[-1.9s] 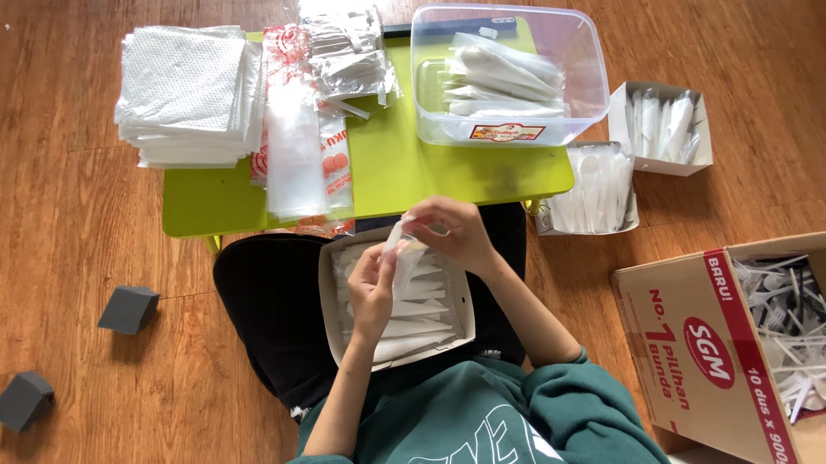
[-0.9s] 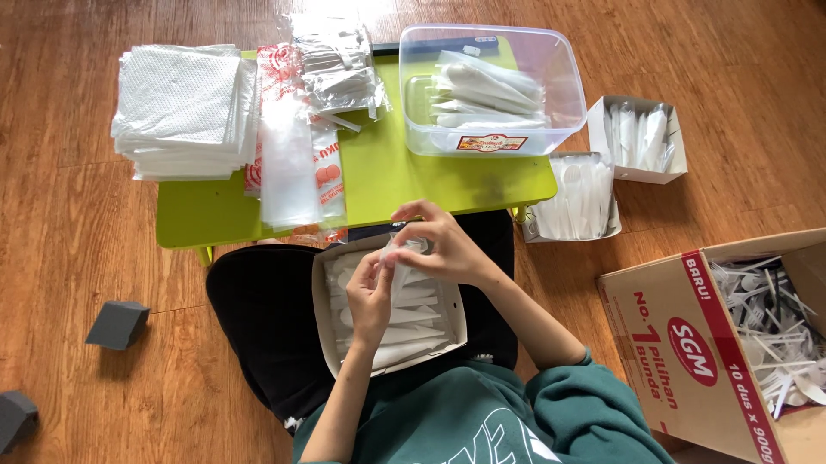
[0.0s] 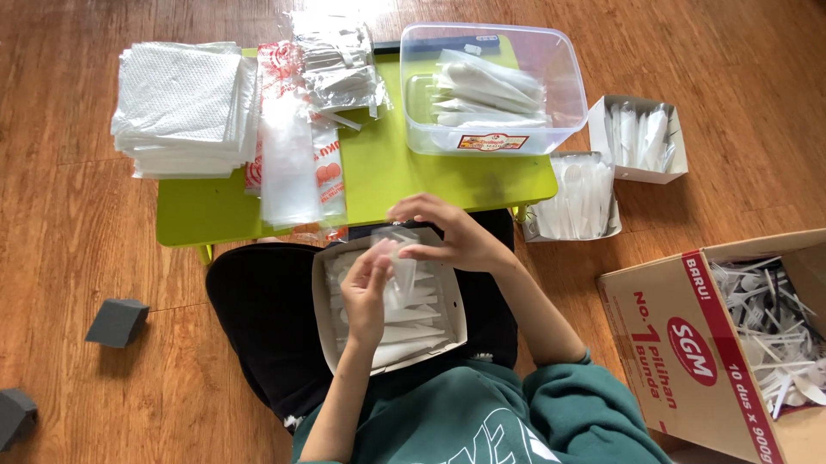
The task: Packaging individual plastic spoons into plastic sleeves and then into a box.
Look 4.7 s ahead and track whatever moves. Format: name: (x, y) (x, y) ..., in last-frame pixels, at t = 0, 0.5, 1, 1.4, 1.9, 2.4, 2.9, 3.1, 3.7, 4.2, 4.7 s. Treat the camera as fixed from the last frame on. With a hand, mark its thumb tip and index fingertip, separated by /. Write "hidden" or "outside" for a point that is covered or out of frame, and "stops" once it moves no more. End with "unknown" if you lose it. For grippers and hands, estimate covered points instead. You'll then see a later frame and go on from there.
napkin-wrapped spoon in clear sleeve: (399, 264) (380, 274) (378, 288) (381, 286) (378, 291) (378, 283) (376, 272) (376, 268) (379, 269) (374, 264) (385, 265)
left hand: (385, 257)/(385, 240) (338, 267)/(348, 263) (306, 287)/(310, 270) (371, 292)/(345, 248) (348, 307)/(333, 247) (333, 296)/(316, 252) (327, 279)/(312, 249) (326, 274)/(319, 245) (356, 284)/(361, 264) (372, 290)/(355, 257) (347, 289)/(305, 257)
right hand: (397, 256)/(389, 222) (403, 284)/(398, 272) (405, 294)/(400, 288) (407, 275)/(407, 275) (384, 312)/(391, 248) (425, 258)/(433, 227) (418, 253)/(425, 230) (418, 262)/(420, 244) (408, 263)/(402, 256) (401, 261)/(395, 251) (433, 256)/(426, 246)

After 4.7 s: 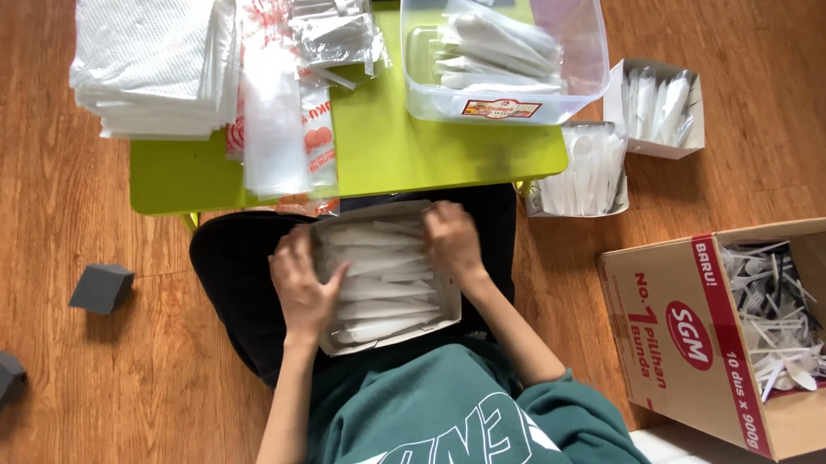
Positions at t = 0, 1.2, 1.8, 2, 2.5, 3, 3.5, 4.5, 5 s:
napkin-wrapped spoon in clear sleeve: (503, 28) (496, 22) (486, 25) (484, 26) (479, 2) (363, 95) (253, 201) (338, 212) (348, 222)
paper-wrapped toothpick: (333, 77) (333, 77) (333, 77) (333, 77) (333, 77) (333, 77) (333, 77) (327, 89) (345, 92)
left hand: (346, 264)/(301, 230) (450, 109)/(448, 81) (489, 110)/(484, 81) (489, 110)/(485, 83) (476, 66)/(449, 14) (382, 94)/(380, 80) (268, 190)/(259, 185) (360, 209)/(352, 200) (369, 219)/(356, 213)
right hand: (437, 231)/(430, 220) (529, 41)/(524, 24) (508, 46)/(500, 26) (506, 48)/(506, 32) (493, 19)/(497, 8) (388, 112)/(409, 89) (344, 121)/(354, 123) (336, 92)/(335, 91) (336, 96)/(332, 87)

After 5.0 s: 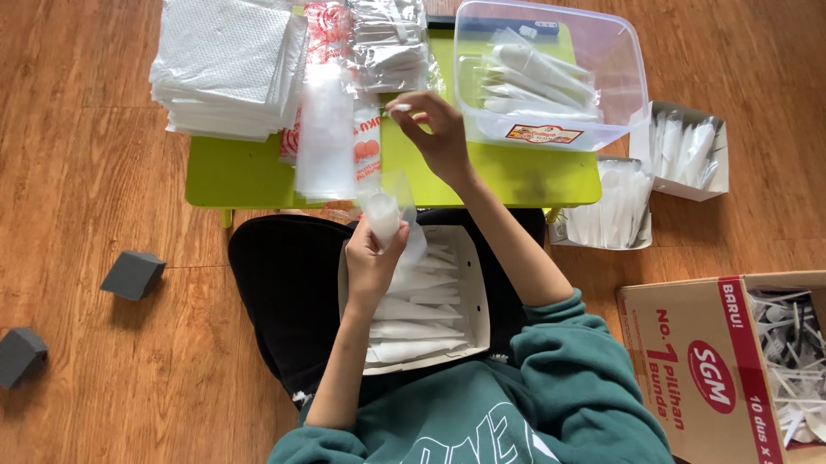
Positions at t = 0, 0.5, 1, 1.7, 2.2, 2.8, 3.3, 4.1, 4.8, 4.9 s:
napkin-wrapped spoon in clear sleeve: (391, 229) (407, 225) (412, 222) (413, 236) (416, 239) (401, 232) (397, 232) (374, 242) (407, 262) (404, 262)
paper-wrapped toothpick: (400, 108) (454, 170) (448, 179) (433, 193) (419, 208) hidden hidden hidden hidden hidden
left hand: (407, 229)/(394, 223) (422, 231)/(408, 225) (422, 234)/(411, 226) (428, 240)/(420, 225) (426, 237)/(418, 219) (409, 232)/(403, 218) (406, 229)/(392, 224) (390, 245)/(378, 228) (384, 253)/(383, 249) (376, 251)/(373, 246)
right hand: (392, 112)/(389, 103) (444, 184)/(444, 171) (448, 186)/(446, 181) (428, 183)/(424, 171) (406, 200)/(419, 196) (405, 180)/(412, 184) (404, 223)/(413, 201) (391, 215)/(385, 165) (443, 241)/(437, 239) (438, 240)/(437, 232)

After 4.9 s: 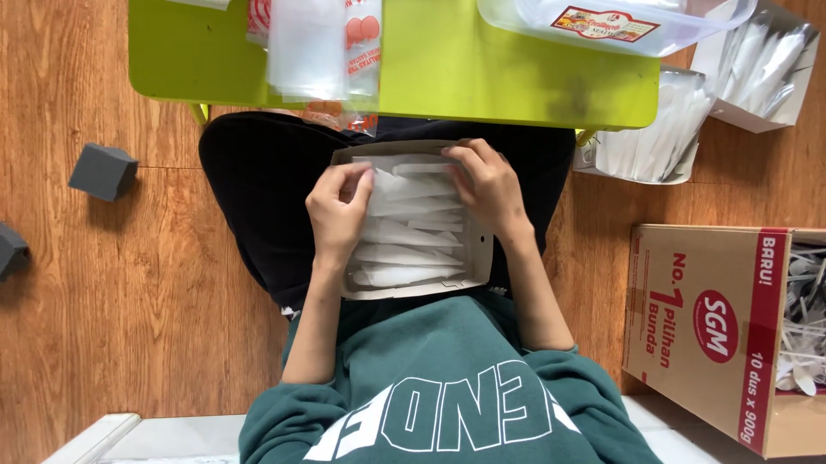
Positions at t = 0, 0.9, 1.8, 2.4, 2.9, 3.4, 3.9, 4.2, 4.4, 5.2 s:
napkin-wrapped spoon in clear sleeve: outside outside outside outside outside outside outside outside outside (381, 44)
left hand: (372, 174)/(369, 167) (401, 188)/(387, 161) (406, 199)/(390, 162) (605, 37)/outside (589, 30)/outside (598, 20)/outside (614, 11)/outside (621, 10)/outside outside (376, 44)/(371, 9)
right hand: (448, 165)/(447, 155) (413, 201)/(420, 161) (428, 211)/(445, 153) outside outside outside outside outside outside (430, 47)/(433, 34)

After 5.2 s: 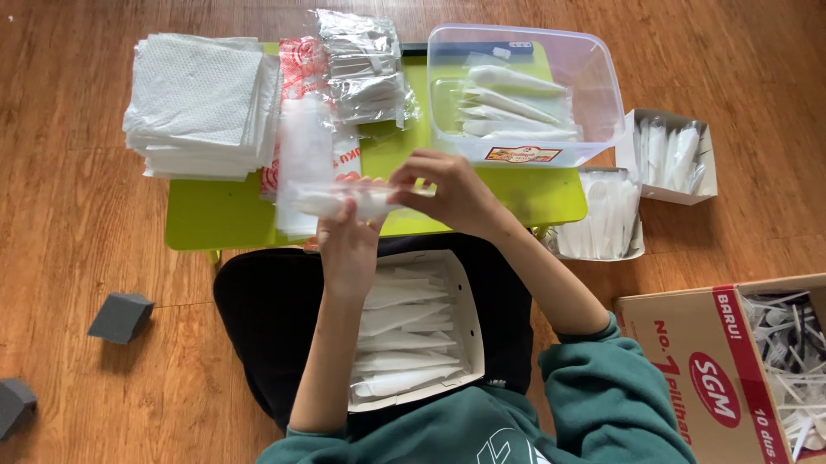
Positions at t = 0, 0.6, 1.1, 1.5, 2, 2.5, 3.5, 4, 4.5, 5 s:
napkin-wrapped spoon in clear sleeve: (355, 201) (328, 244) (343, 255) (361, 261) (366, 263) (366, 263) (363, 259) (377, 257) (373, 257) (353, 255)
paper-wrapped toothpick: hidden hidden hidden hidden hidden hidden (381, 151) (411, 188) (421, 176) hidden
left hand: (352, 199)/(347, 176) (307, 240)/(295, 220) (309, 240)/(313, 220) (333, 252)/(332, 220) (343, 253)/(344, 224) (346, 252)/(348, 226) (367, 244)/(357, 229) (388, 245)/(377, 231) (385, 243)/(375, 231) (361, 237)/(352, 225)
right hand: (391, 197)/(391, 189) (381, 237)/(380, 234) (389, 198)/(387, 166) (405, 147)/(393, 129) (392, 128)/(393, 121) (392, 134)/(393, 130) (400, 163)/(403, 165) (438, 182)/(435, 169) (449, 173)/(450, 168) (442, 238)/(440, 235)

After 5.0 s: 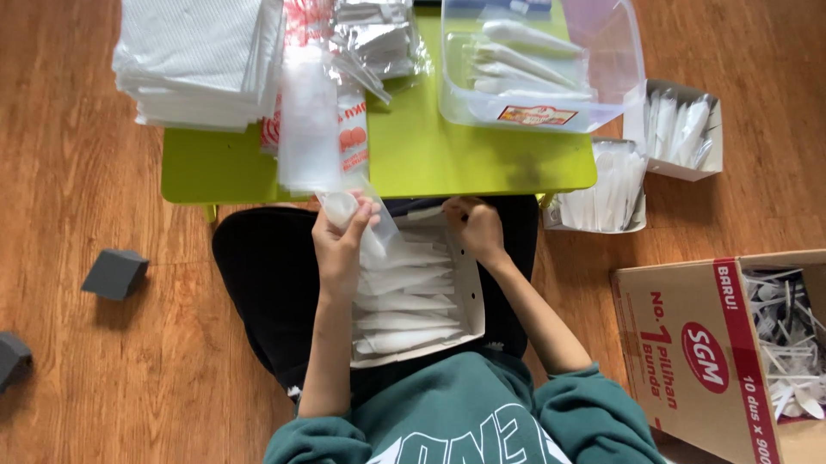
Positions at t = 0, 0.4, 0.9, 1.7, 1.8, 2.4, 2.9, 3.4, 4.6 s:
napkin-wrapped spoon in clear sleeve: (357, 222) (350, 227) (372, 227) (369, 229) (369, 229) (375, 226) (381, 228) (404, 232) (420, 235)
paper-wrapped toothpick: hidden hidden (363, 81) (358, 92) (362, 97) (406, 133) (432, 162) (472, 208) (445, 227)
paper-wrapped toothpick: hidden hidden hidden hidden hidden (403, 132) (428, 134) stops
left hand: (367, 203)/(357, 191) (360, 207)/(350, 199) (380, 212)/(373, 201) (376, 215)/(370, 202) (376, 214)/(370, 201) (385, 214)/(378, 200) (395, 213)/(386, 205) (423, 219)/(418, 220) (433, 227)/(436, 219)
right hand: (448, 209)/(446, 206) (448, 207)/(448, 203) (384, 132)/(376, 109) (388, 103)/(374, 94) (393, 104)/(381, 97) (424, 146)/(426, 146) (449, 165)/(451, 164) (519, 200)/(511, 201) (462, 218)/(457, 227)

